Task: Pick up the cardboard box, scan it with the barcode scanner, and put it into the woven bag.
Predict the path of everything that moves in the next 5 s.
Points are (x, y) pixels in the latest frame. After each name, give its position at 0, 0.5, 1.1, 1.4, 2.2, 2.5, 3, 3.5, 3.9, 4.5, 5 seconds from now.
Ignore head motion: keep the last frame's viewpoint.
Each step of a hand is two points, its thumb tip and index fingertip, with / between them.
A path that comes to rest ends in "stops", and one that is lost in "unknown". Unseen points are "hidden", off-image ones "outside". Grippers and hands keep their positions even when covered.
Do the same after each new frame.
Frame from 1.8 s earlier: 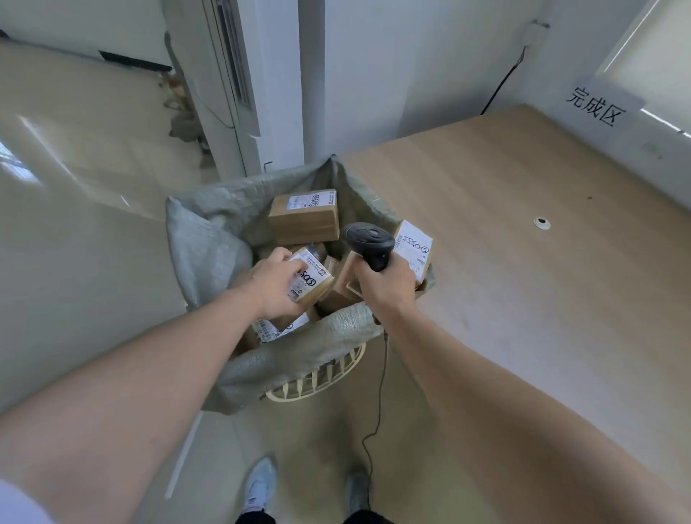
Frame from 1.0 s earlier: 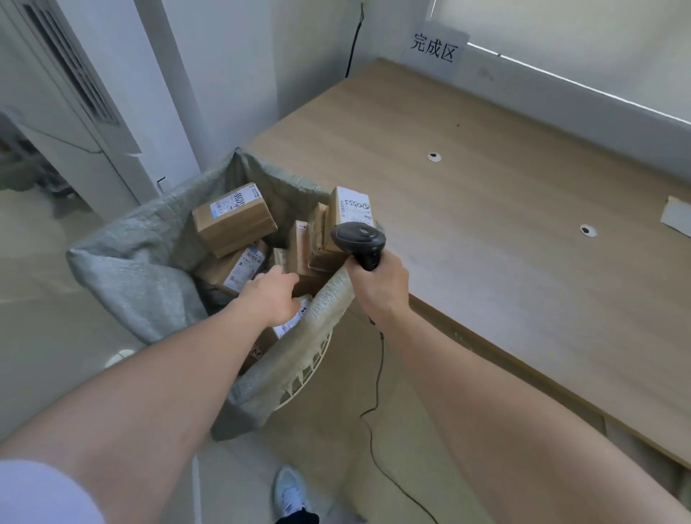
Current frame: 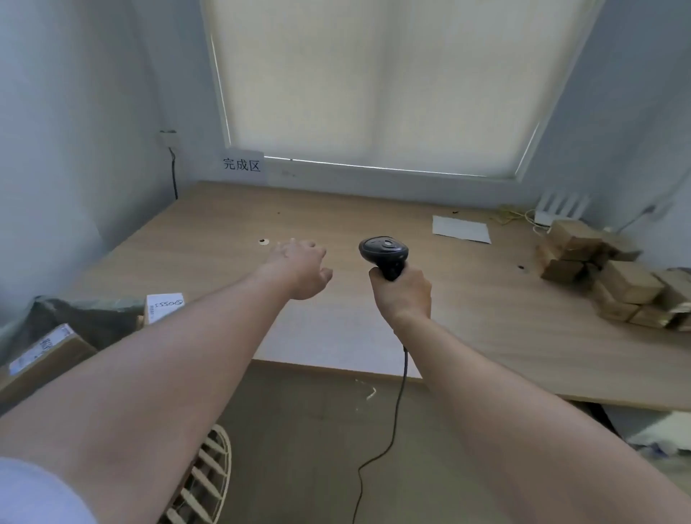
black corded barcode scanner: (384, 254) (541, 237) outside outside outside outside outside outside (669, 257) (588, 259) (529, 276)
cardboard box labelled 2954: (629, 281) (629, 281) (629, 281) (629, 281) (629, 281) (629, 281) (628, 281) (624, 284) (604, 280) (526, 288) (466, 306)
left hand: (330, 266)/(319, 253) (486, 231)/(476, 222) (665, 270)/(652, 261) outside/(687, 269) (660, 271)/(656, 268) (658, 274)/(650, 271) (663, 280)/(642, 267) (658, 288)/(642, 265) (638, 279)/(620, 260) (558, 287)/(537, 267) (496, 306)/(476, 286)
right hand: (379, 270)/(380, 276) (524, 246)/(528, 255) outside outside outside outside outside outside (667, 262)/(668, 267) (587, 269)/(590, 273) (528, 285)/(531, 288)

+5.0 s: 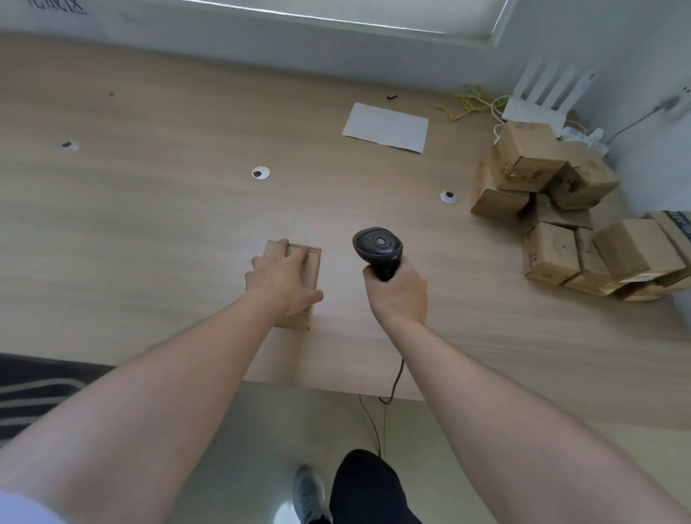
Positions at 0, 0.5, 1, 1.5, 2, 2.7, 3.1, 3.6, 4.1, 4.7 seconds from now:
black corded barcode scanner: (379, 248) (350, 225) (340, 216) (331, 219) (317, 219) (313, 218) (304, 208) (319, 204) (333, 211) (340, 207)
cardboard box labelled 2954: (293, 283) (285, 261) (286, 243) (275, 238) (250, 231) (258, 218) (262, 216) (266, 214) (284, 231) (291, 229)
left hand: (320, 296)/(305, 256) (308, 270)/(294, 234) (304, 254)/(294, 223) (272, 238)/(266, 209) (259, 246)/(247, 221) (246, 233)/(239, 196) (251, 238)/(240, 191) (254, 234)/(247, 185) (270, 241)/(265, 208) (306, 243)/(290, 211)
right hand: (373, 266)/(379, 269) (346, 241)/(351, 246) (336, 228)/(341, 234) (326, 231)/(330, 237) (311, 232)/(316, 237) (305, 232)/(309, 242) (297, 221)/(298, 232) (312, 221)/(312, 230) (325, 224)/(327, 235) (333, 221)/(336, 228)

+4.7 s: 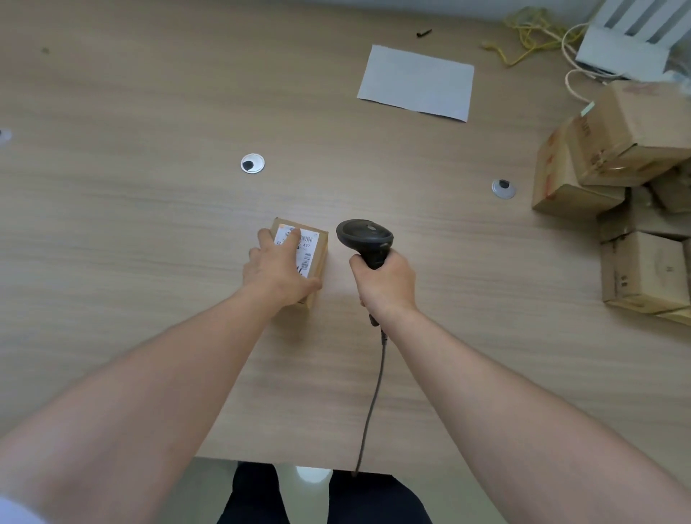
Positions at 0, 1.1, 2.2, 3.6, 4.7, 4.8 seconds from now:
black corded barcode scanner: (366, 238) outside outside outside hidden hidden
cardboard box labelled 2954: (298, 259) outside outside outside hidden hidden
left hand: (319, 281)/(295, 231) outside outside outside unknown
right hand: (357, 259)/(362, 269) outside outside outside unknown

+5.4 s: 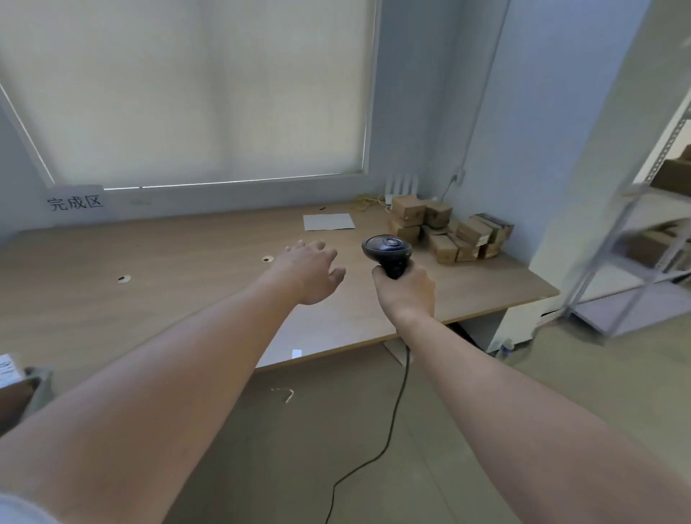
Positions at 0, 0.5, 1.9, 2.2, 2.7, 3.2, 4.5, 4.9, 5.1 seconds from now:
black corded barcode scanner: (388, 252) (494, 227) (487, 216) (482, 215) (477, 221) (478, 222) (396, 226) (360, 238) (345, 243)
cardboard box labelled 5082: (443, 248) (443, 248) (443, 248) (443, 248) (442, 247) (439, 252) (357, 264) (315, 277) (306, 278)
left hand: (345, 267)/(333, 253) (451, 238)/(438, 230) (468, 233)/(461, 231) (462, 236)/(454, 237) (461, 243)/(449, 240) (454, 253)/(449, 239) (373, 260)/(361, 248) (330, 272)/(319, 259) (320, 273)/(308, 261)
right hand: (379, 267)/(383, 273) (484, 237)/(485, 244) (484, 219)/(486, 223) (478, 218)/(482, 221) (474, 225)/(477, 227) (474, 226)/(478, 227) (397, 234)/(401, 236) (360, 245)/(363, 247) (345, 249)/(348, 252)

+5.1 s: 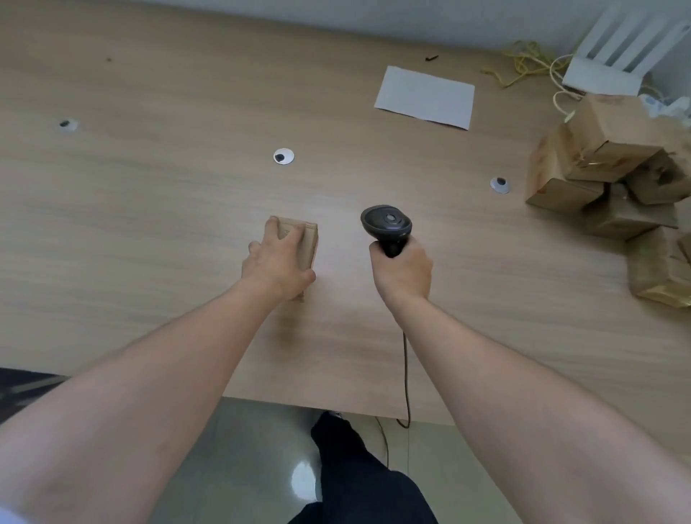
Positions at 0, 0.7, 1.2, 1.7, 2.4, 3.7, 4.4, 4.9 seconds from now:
black corded barcode scanner: (387, 226) (346, 201) (318, 199) (320, 202) (304, 195) (318, 194) (182, 187) outside
cardboard box labelled 5082: (295, 255) (283, 211) (255, 210) (258, 203) (262, 195) (265, 210) (89, 233) outside
left hand: (310, 271)/(302, 231) (299, 233)/(293, 199) (234, 218)/(253, 197) (250, 222)/(250, 193) (257, 228)/(245, 186) (289, 232)/(270, 199) (154, 237)/(111, 190) outside
right hand: (380, 243)/(385, 250) (338, 214)/(344, 220) (309, 213)/(314, 221) (313, 217)/(317, 225) (294, 208)/(294, 221) (309, 209)/(314, 217) (183, 215)/(192, 225) outside

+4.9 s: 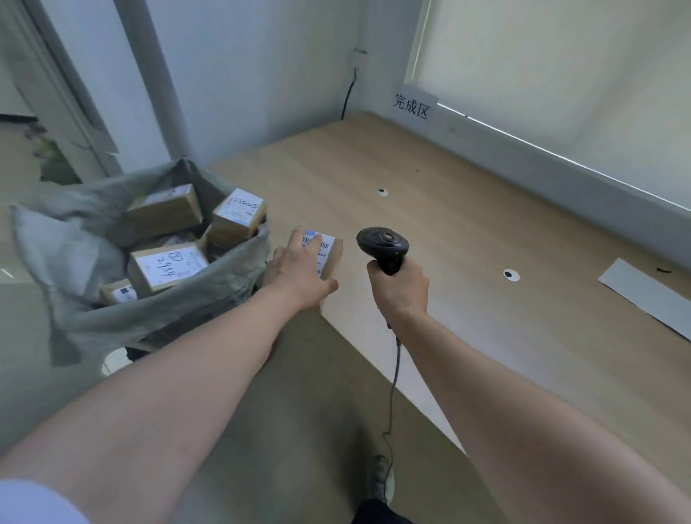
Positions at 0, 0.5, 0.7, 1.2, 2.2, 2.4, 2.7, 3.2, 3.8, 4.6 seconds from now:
black corded barcode scanner: (383, 246) (243, 232) (235, 216) (240, 202) (254, 191) (253, 193) (253, 220) (362, 360) hidden hidden
cardboard box labelled 5082: (317, 265) (155, 249) (159, 224) (178, 212) (149, 230) (149, 230) (149, 230) (149, 230) hidden hidden
left hand: (340, 282)/(318, 235) (202, 263)/(176, 230) (196, 250)/(181, 219) (202, 253)/(208, 225) (205, 198)/(207, 186) (206, 196)/(211, 185) (207, 219)/(225, 199) (290, 299)/(321, 268) outside outside
right hand: (377, 265)/(378, 274) (242, 251)/(243, 255) (231, 231)/(233, 232) (238, 218)/(238, 219) (250, 207)/(249, 211) (247, 208)/(247, 216) (245, 238)/(242, 249) (334, 377)/(333, 388) unknown

